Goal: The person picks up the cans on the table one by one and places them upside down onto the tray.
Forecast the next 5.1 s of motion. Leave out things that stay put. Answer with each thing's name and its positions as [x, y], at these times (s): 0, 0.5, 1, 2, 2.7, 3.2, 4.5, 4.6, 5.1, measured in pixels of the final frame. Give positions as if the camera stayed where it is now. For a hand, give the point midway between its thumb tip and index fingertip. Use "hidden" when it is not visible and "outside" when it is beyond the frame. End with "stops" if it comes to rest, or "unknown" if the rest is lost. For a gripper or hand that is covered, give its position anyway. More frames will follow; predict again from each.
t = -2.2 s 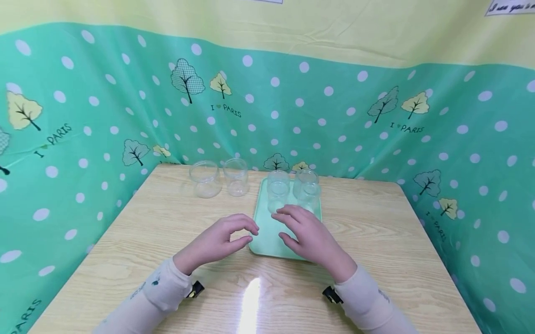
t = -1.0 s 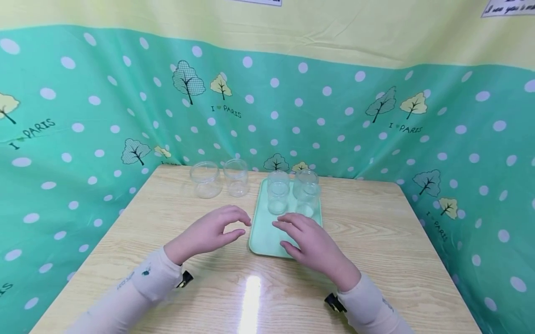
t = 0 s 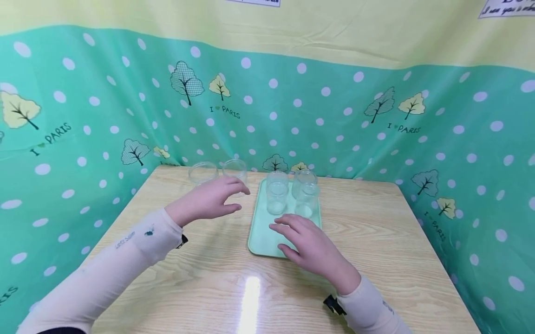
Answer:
left hand: [241, 202] [248, 192] [247, 180] [241, 174] [237, 173] [238, 176] [235, 169] [235, 169] [232, 173]

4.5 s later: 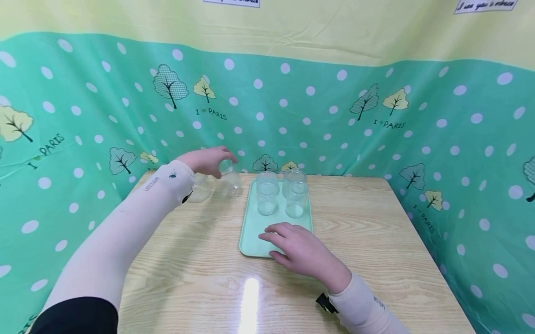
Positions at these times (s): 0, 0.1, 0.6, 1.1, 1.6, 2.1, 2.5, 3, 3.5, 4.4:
clear plastic can: [228, 179] [229, 179] [227, 178] [222, 179] [222, 180] [222, 181] [227, 180] [231, 180] [237, 186] [247, 191]
left hand: [223, 171] [223, 172] [219, 175] [213, 176] [211, 179] [209, 180] [212, 180] [215, 182] [220, 188] [224, 197]

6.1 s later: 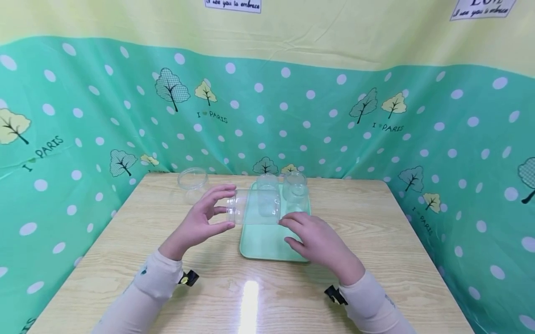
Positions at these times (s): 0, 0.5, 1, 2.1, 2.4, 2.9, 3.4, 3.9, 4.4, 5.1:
clear plastic can: [253, 207] [254, 207] [258, 210] [263, 214] [265, 215] stops
left hand: [229, 211] [230, 212] [233, 213] [238, 218] [240, 218] stops
right hand: [279, 232] [292, 219] [291, 216] [287, 216] [287, 216] [286, 217] [287, 218] [288, 220] stops

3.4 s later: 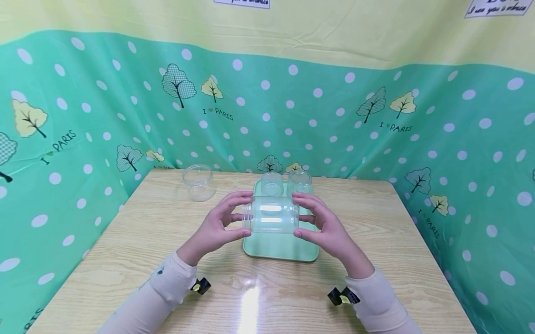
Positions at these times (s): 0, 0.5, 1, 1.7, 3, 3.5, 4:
clear plastic can: [272, 214] [273, 215] [273, 215] [274, 214] [276, 212] [283, 204] [289, 200]
right hand: [292, 217] [293, 219] [294, 220] [291, 222] [294, 217] [299, 208] [300, 202]

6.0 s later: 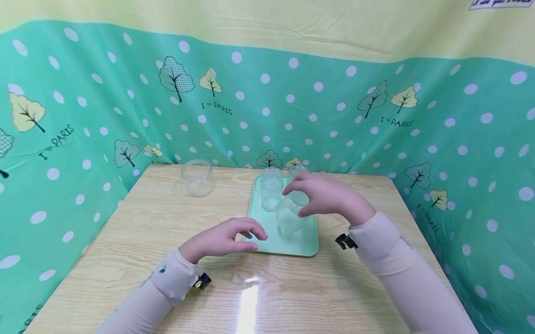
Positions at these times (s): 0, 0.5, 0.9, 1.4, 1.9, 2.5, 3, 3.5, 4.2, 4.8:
clear plastic can: [293, 212] [295, 215] [297, 217] [297, 219] stops
right hand: [290, 207] [290, 212] [292, 215] [293, 218] stops

